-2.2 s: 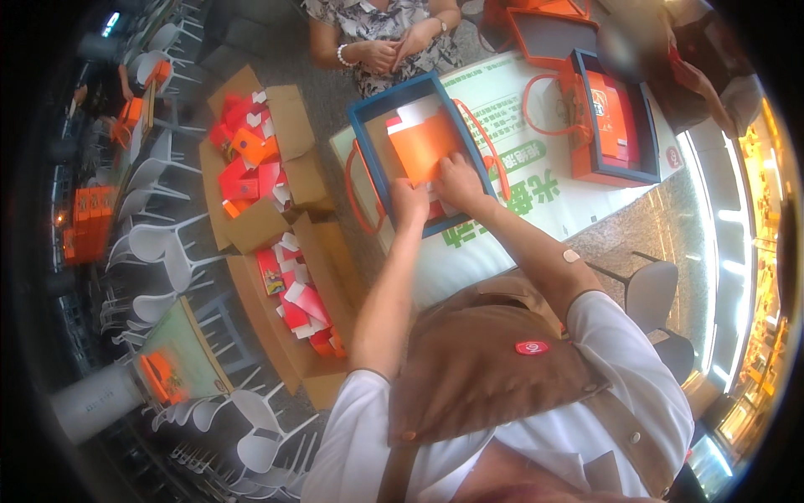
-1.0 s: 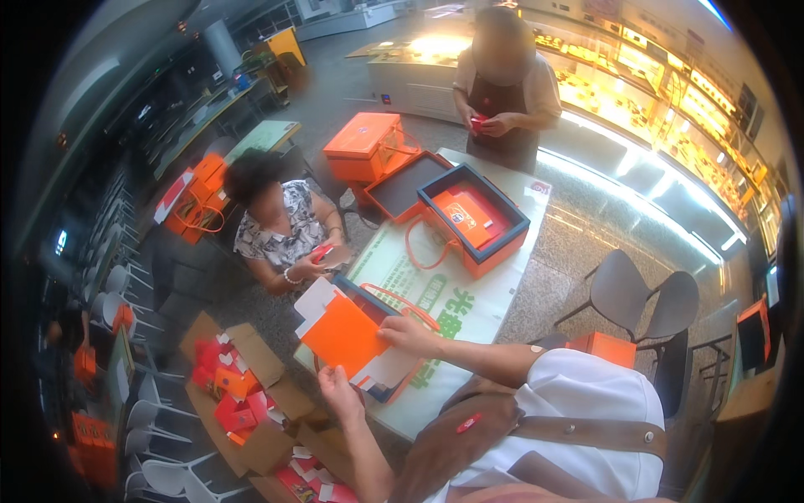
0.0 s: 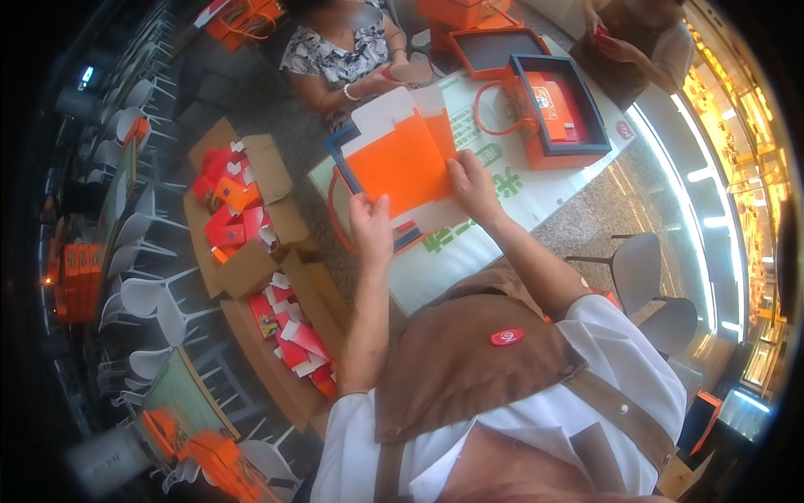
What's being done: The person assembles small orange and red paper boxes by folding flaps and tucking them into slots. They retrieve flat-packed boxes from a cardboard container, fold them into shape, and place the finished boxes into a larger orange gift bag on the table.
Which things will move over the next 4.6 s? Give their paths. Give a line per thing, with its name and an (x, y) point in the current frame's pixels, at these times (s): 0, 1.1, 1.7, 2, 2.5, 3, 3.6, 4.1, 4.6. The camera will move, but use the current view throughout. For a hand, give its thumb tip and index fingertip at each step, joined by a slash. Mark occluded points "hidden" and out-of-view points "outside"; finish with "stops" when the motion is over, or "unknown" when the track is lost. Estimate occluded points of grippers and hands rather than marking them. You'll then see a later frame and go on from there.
orange paper box: (400, 166) (398, 173) (425, 185) (405, 190) (400, 206) (402, 216) (397, 238) (405, 257) (415, 278)
left hand: (380, 196)/(373, 189) (394, 199)/(377, 170) (402, 213)/(390, 181) (403, 215)/(385, 186) (383, 222)/(374, 198) (377, 225)/(372, 207) (385, 242)/(340, 206) (380, 256)/(349, 213) (384, 264)/(376, 244)
right hand: (450, 162)/(451, 164) (408, 199)/(421, 152) (433, 202)/(430, 158) (425, 226)/(418, 184) (430, 209)/(420, 198) (433, 202)/(423, 194) (421, 234)/(421, 179) (429, 234)/(416, 199) (429, 243)/(425, 229)

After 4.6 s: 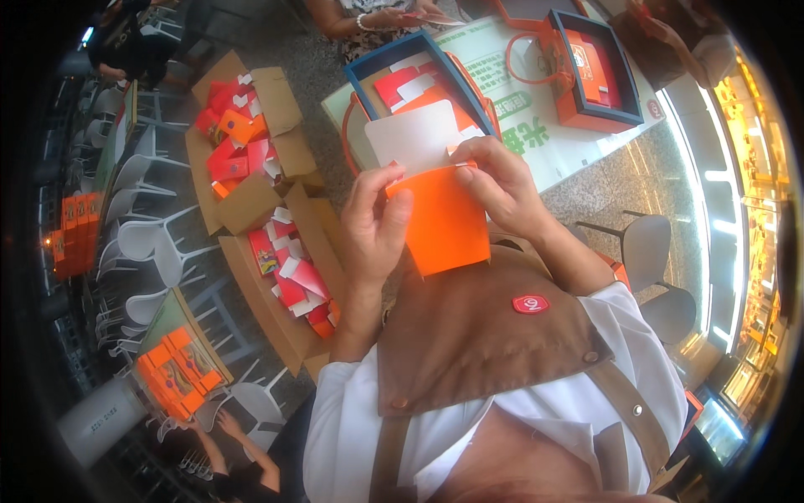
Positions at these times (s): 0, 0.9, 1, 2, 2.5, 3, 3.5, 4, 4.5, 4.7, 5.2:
left hand: (407, 195)/(399, 172) (409, 198)/(407, 199) (409, 195)/(409, 197) (403, 146)/(402, 126) (404, 152)/(413, 138) (408, 135)/(414, 132) (407, 181)/(403, 134) (414, 187)/(403, 145) (413, 194)/(413, 160) (410, 191)/(414, 159) (407, 189)/(416, 162)
right hand: (460, 175)/(456, 161) (463, 178)/(475, 182) (462, 175)/(475, 181) (454, 125)/(448, 120) (456, 126)/(448, 127) (449, 123)/(447, 126) (455, 117)/(447, 124) (463, 151)/(449, 147) (467, 166)/(456, 162) (465, 175)/(452, 169) (491, 152)/(485, 154)

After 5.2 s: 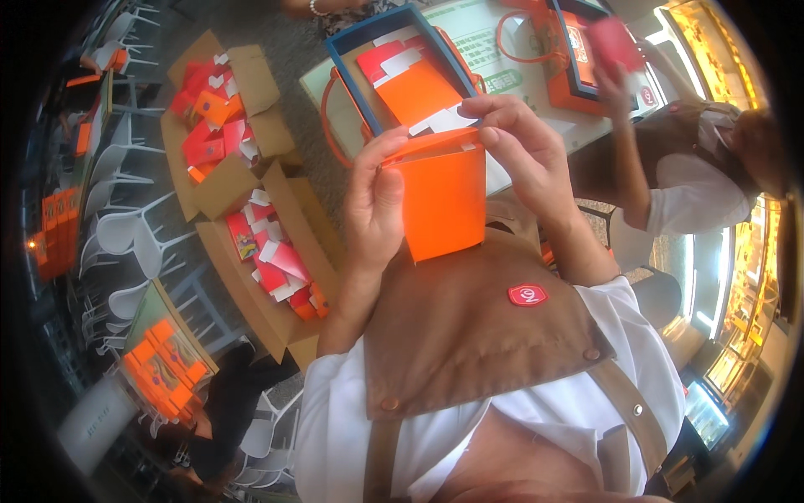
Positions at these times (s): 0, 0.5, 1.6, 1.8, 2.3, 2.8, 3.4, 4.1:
left hand: (393, 172)/(402, 142) (412, 185)/(388, 129) (417, 189)/(402, 141) (415, 187)/(400, 138) (396, 176)/(404, 144) (391, 166)/(411, 146) (402, 169)/(420, 145) (403, 167)/(421, 150)
right hand: (486, 133)/(479, 135) (486, 134)/(483, 148) (485, 137)/(490, 141) (485, 138)/(490, 141) (486, 141)/(493, 144) (491, 150)/(495, 152) (497, 150)/(495, 154) (492, 149)/(490, 134)

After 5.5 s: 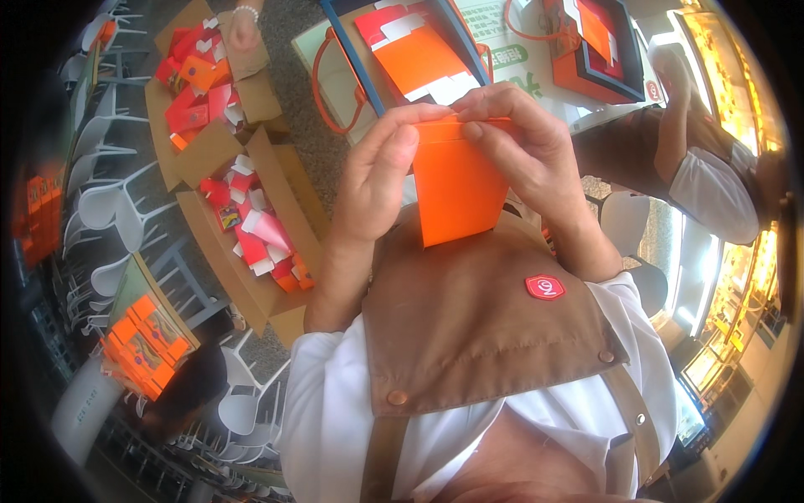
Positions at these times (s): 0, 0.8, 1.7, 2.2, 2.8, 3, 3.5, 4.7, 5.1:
orange paper box: (457, 180) (457, 180) (468, 176) (482, 178) (487, 188) (489, 188) (485, 185) (460, 168) (452, 155)
left hand: (406, 127)/(442, 115) (415, 133)/(444, 111) (462, 153)/(424, 86) (489, 188)/(434, 87) (497, 202)/(439, 99) (499, 202)/(442, 99) (493, 186)/(447, 97) (450, 159)/(422, 112) (435, 139)/(414, 105)
right hand: (473, 131)/(469, 118) (473, 128)/(470, 118) (480, 124)/(483, 115) (481, 129)/(484, 116) (491, 137)/(485, 125) (496, 138)/(489, 124) (514, 132)/(498, 125) (507, 141)/(505, 126) (490, 130)/(488, 106)

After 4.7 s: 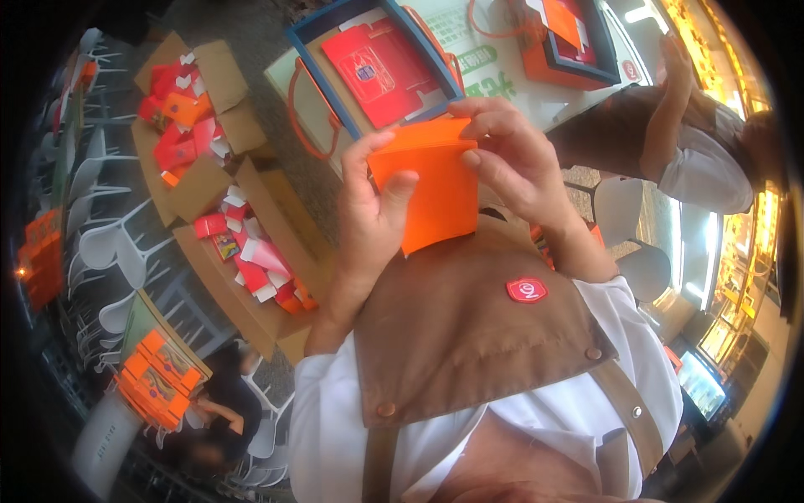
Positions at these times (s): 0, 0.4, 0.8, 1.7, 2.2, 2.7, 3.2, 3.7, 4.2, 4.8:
orange paper box: (432, 182) (426, 170) (419, 140) (234, 257) stops
red paper box: (373, 75) (373, 75) (373, 75) (373, 75) (373, 75) (372, 63) (373, 53) (378, 87) (372, 160) (427, 175)
left hand: (417, 178)/(386, 135) (402, 160)/(379, 128) (387, 154)/(366, 113) (251, 264)/(261, 266) (356, 167)/(354, 155) (393, 92)/(363, 91) (374, 89)/(347, 85) (336, 113)/(344, 96) (315, 183)/(335, 146) (410, 214)/(412, 165)
right hand: (472, 152)/(467, 138) (454, 143)/(450, 119) (431, 95)/(425, 60) (382, 189)/(381, 170) (413, 85)/(425, 77) (401, 92)/(419, 73) (410, 74)/(416, 79) (443, 53)/(397, 64) (395, 146)/(382, 125) (445, 204)/(459, 137)

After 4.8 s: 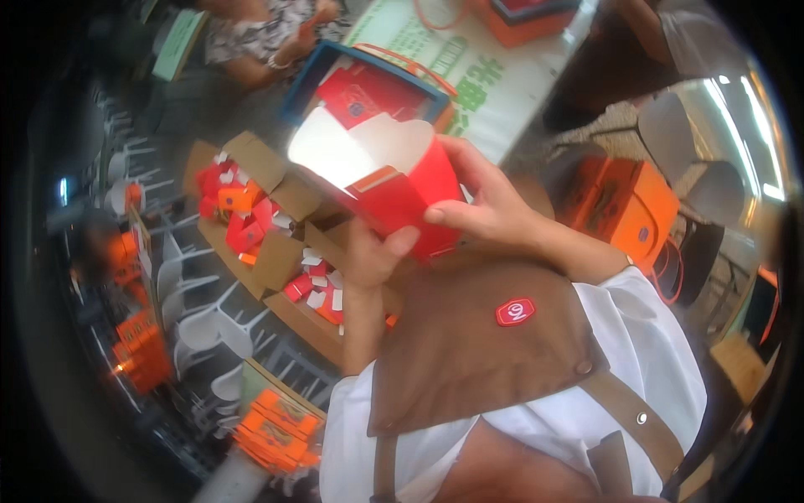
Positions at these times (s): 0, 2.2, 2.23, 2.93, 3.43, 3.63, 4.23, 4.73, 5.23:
red paper box: (400, 195) (329, 252) (327, 253) (313, 256) (329, 251) (329, 254) (327, 248) (326, 259) (338, 275)
left hand: (412, 232)/(402, 188) (351, 254)/(328, 222) (350, 256)/(328, 222) (365, 253)/(307, 228) (318, 268)/(301, 228) (310, 267)/(299, 228) (343, 248)/(327, 225) (339, 258)/(301, 222) (359, 255)/(291, 224)
right hand: (426, 212)/(422, 145) (380, 247)/(366, 192) (379, 246)/(365, 193) (374, 259)/(354, 194) (367, 261)/(350, 214) (371, 267)/(353, 227) (383, 213)/(371, 196) (379, 217)/(359, 177) (385, 201)/(356, 156)

